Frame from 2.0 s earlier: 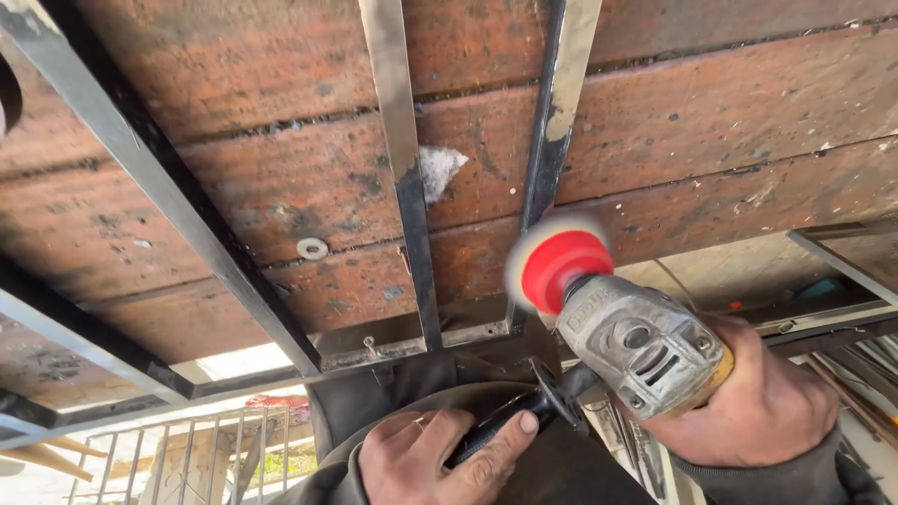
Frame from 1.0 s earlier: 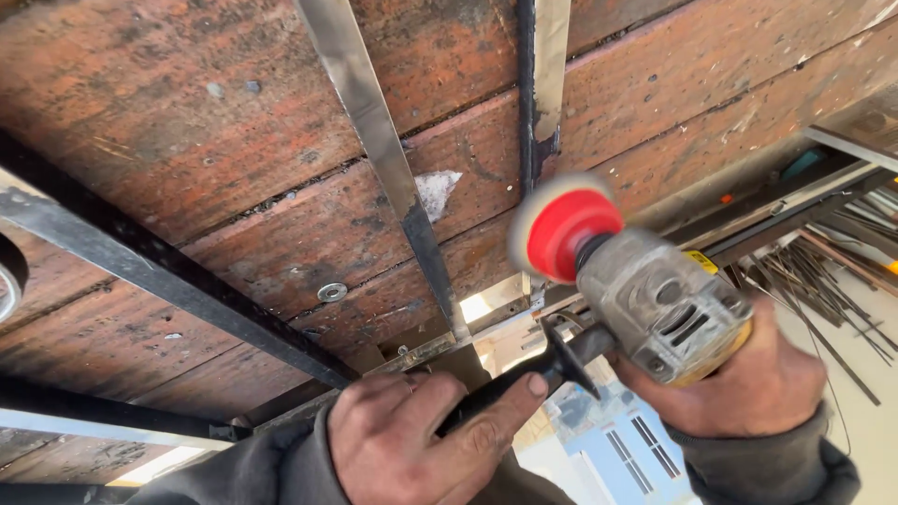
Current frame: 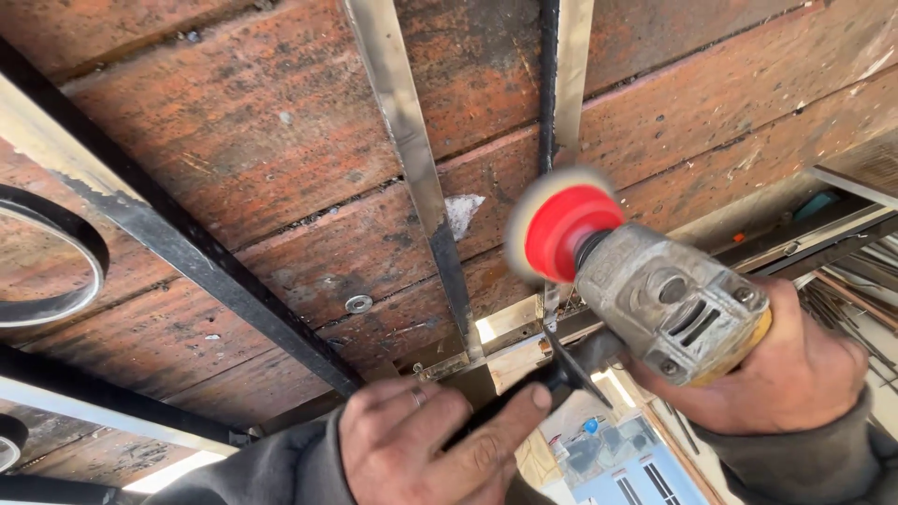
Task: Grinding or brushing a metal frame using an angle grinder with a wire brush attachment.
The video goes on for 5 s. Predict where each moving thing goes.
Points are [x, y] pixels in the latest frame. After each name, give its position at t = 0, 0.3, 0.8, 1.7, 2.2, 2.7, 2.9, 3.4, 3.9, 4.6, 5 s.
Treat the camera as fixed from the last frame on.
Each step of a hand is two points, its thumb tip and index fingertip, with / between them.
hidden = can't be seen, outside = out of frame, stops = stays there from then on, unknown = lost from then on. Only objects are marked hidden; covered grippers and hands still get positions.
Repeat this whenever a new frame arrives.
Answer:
angle grinder with red wire cup brush: [657, 296] [651, 288] [682, 256] [660, 329] [669, 330] [676, 341] [684, 371] [697, 350] [690, 339] [728, 323] [687, 340]
left hand: [498, 453]/[540, 401] [518, 453]/[558, 428] [535, 441]/[581, 442] outside/[613, 492] unknown
right hand: [639, 361]/[740, 305] [645, 353]/[735, 282] [686, 338]/[766, 231] [673, 382]/[686, 305] [705, 380]/[724, 308] [717, 388]/[735, 314] [702, 424]/[721, 350] [731, 406]/[729, 318] [743, 394]/[721, 304] [740, 395]/[732, 301] [681, 429]/[661, 358]

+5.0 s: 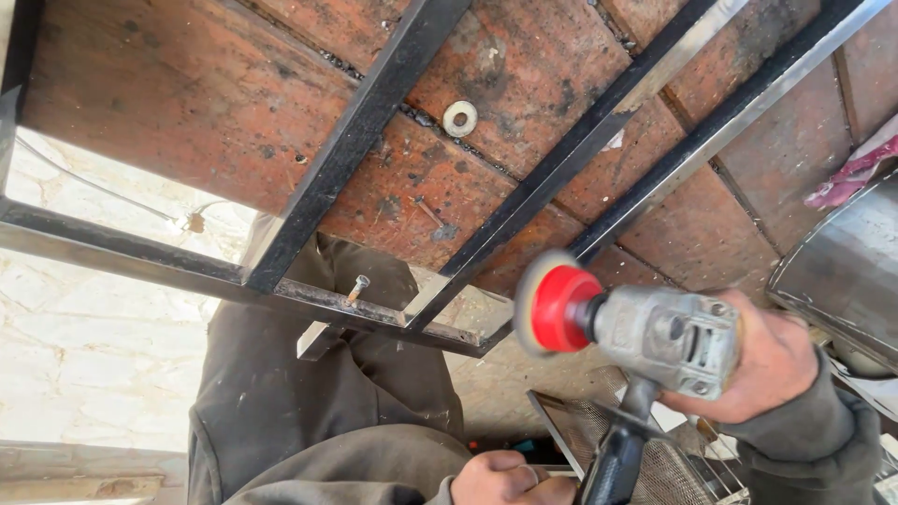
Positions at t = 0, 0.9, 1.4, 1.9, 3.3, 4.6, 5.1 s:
angle grinder with red wire cup brush: [657, 335] [628, 357] [646, 352] [657, 348] [625, 366] [614, 370] [625, 356]
left hand: [546, 489]/[565, 480] [522, 502]/[543, 490] outside [558, 495]/[570, 476] outside/[524, 503] outside/[532, 500] [503, 503]/[534, 493]
right hand: [652, 389]/[681, 311] [642, 406]/[684, 331] [638, 407]/[684, 333] [635, 412]/[680, 342] [615, 400]/[671, 350] [617, 409]/[680, 351] [614, 399]/[677, 345]

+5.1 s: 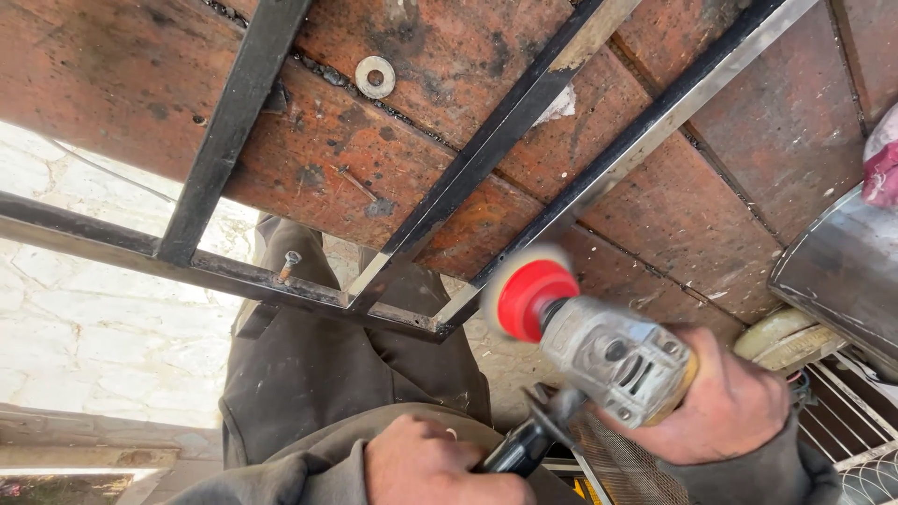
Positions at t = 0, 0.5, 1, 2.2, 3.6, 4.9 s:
angle grinder with red wire cup brush: [606, 353] [571, 381] [536, 400] [595, 344] [517, 405] [535, 377]
left hand: [475, 504]/[507, 495] [463, 484]/[482, 445] [464, 504]/[459, 441] [460, 441]/[457, 396] [424, 501]/[432, 445] [435, 482]/[445, 423]
right hand: [595, 398]/[660, 341] [579, 385]/[636, 337] [551, 396]/[596, 360] [560, 370]/[630, 356] [520, 413]/[566, 391] [517, 412]/[576, 387]

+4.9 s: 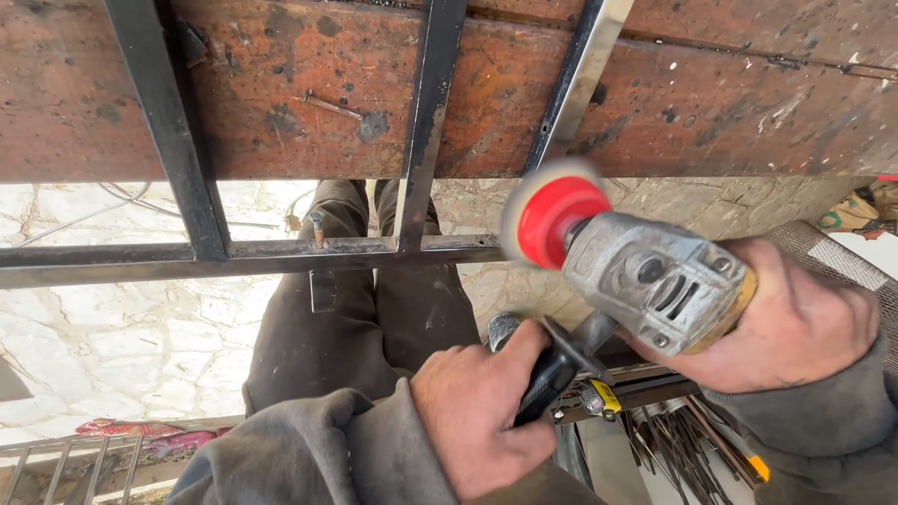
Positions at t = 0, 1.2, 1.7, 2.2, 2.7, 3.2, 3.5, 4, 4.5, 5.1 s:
angle grinder with red wire cup brush: [641, 276] [440, 292] [466, 284] [481, 275] [466, 260] [474, 237] [478, 227] [480, 217] [502, 183] [514, 171]
left hand: [532, 431]/[532, 359] [407, 435]/[417, 345] [420, 436]/[422, 363] [444, 426]/[446, 364] [443, 410]/[444, 368] [425, 380]/[429, 357] [423, 366]/[432, 345] [416, 346]/[414, 338] [410, 302]/[404, 302] [418, 286]/[398, 289]
right hand: [630, 325]/[711, 274] [497, 279]/[519, 205] [499, 288]/[536, 198] [522, 281]/[565, 198] [521, 271]/[559, 179] [524, 277]/[583, 176] [520, 266]/[590, 166] [523, 269]/[598, 177] [519, 253]/[597, 150] [528, 245]/[608, 146]

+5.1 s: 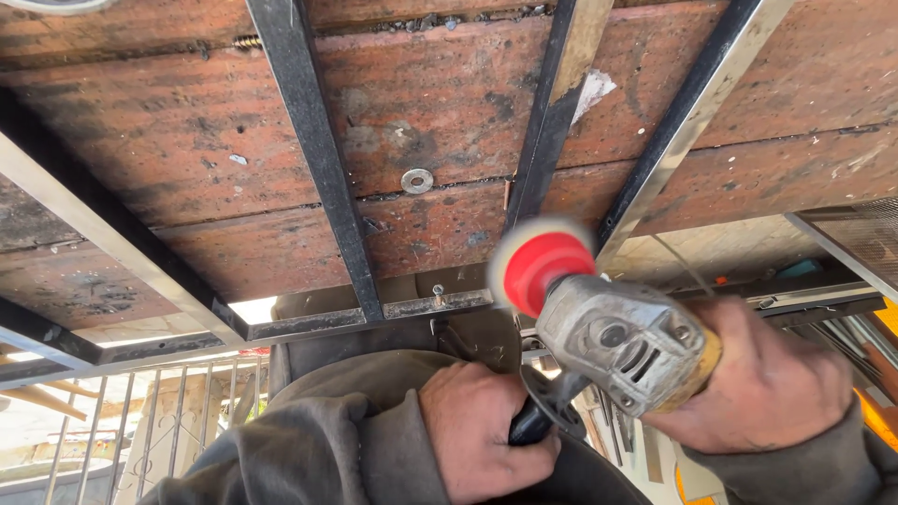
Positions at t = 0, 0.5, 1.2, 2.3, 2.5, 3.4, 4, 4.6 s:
angle grinder with red wire cup brush: [608, 337] [603, 331] [628, 305] [686, 278] [681, 287] [669, 309] [592, 353] [598, 338]
left hand: [543, 454]/[526, 442] [540, 451]/[519, 445] [551, 442]/[512, 429] [580, 435]/[528, 409] [582, 440]/[533, 413] [604, 481]/[534, 445] [543, 482]/[551, 439] [544, 480]/[567, 394]
right hand: [616, 383]/[689, 312] [620, 375]/[703, 301] [629, 354]/[732, 273] [648, 337]/[760, 267] [649, 346]/[765, 276] [623, 359]/[704, 284] [616, 380]/[687, 329] [627, 385]/[695, 316]

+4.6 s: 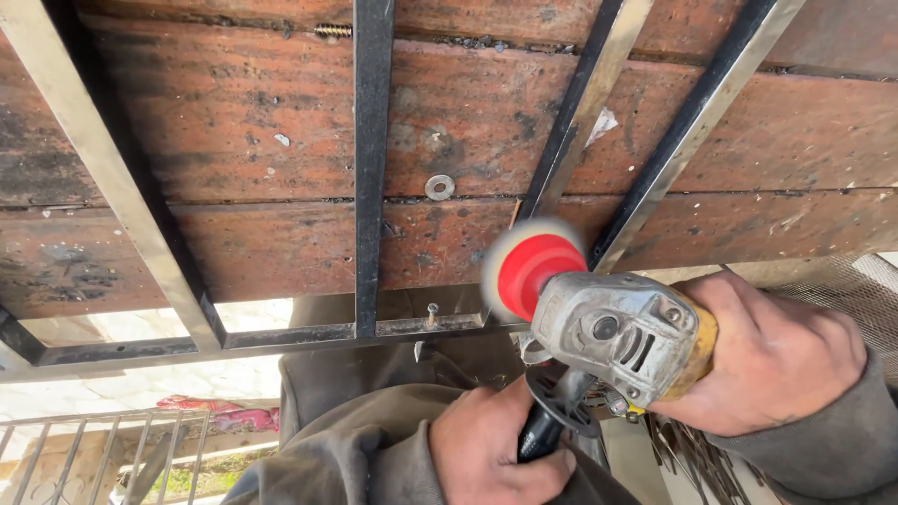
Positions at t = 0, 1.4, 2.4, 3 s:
angle grinder with red wire cup brush: [600, 330] [608, 327] [663, 293] [684, 291]
left hand: [558, 466]/[573, 385] [555, 442]/[553, 381] [596, 442]/[586, 354] [601, 435]/[589, 358]
right hand: [627, 372]/[683, 303] [640, 352]/[698, 293] [661, 331]/[702, 268] [684, 341]/[713, 271]

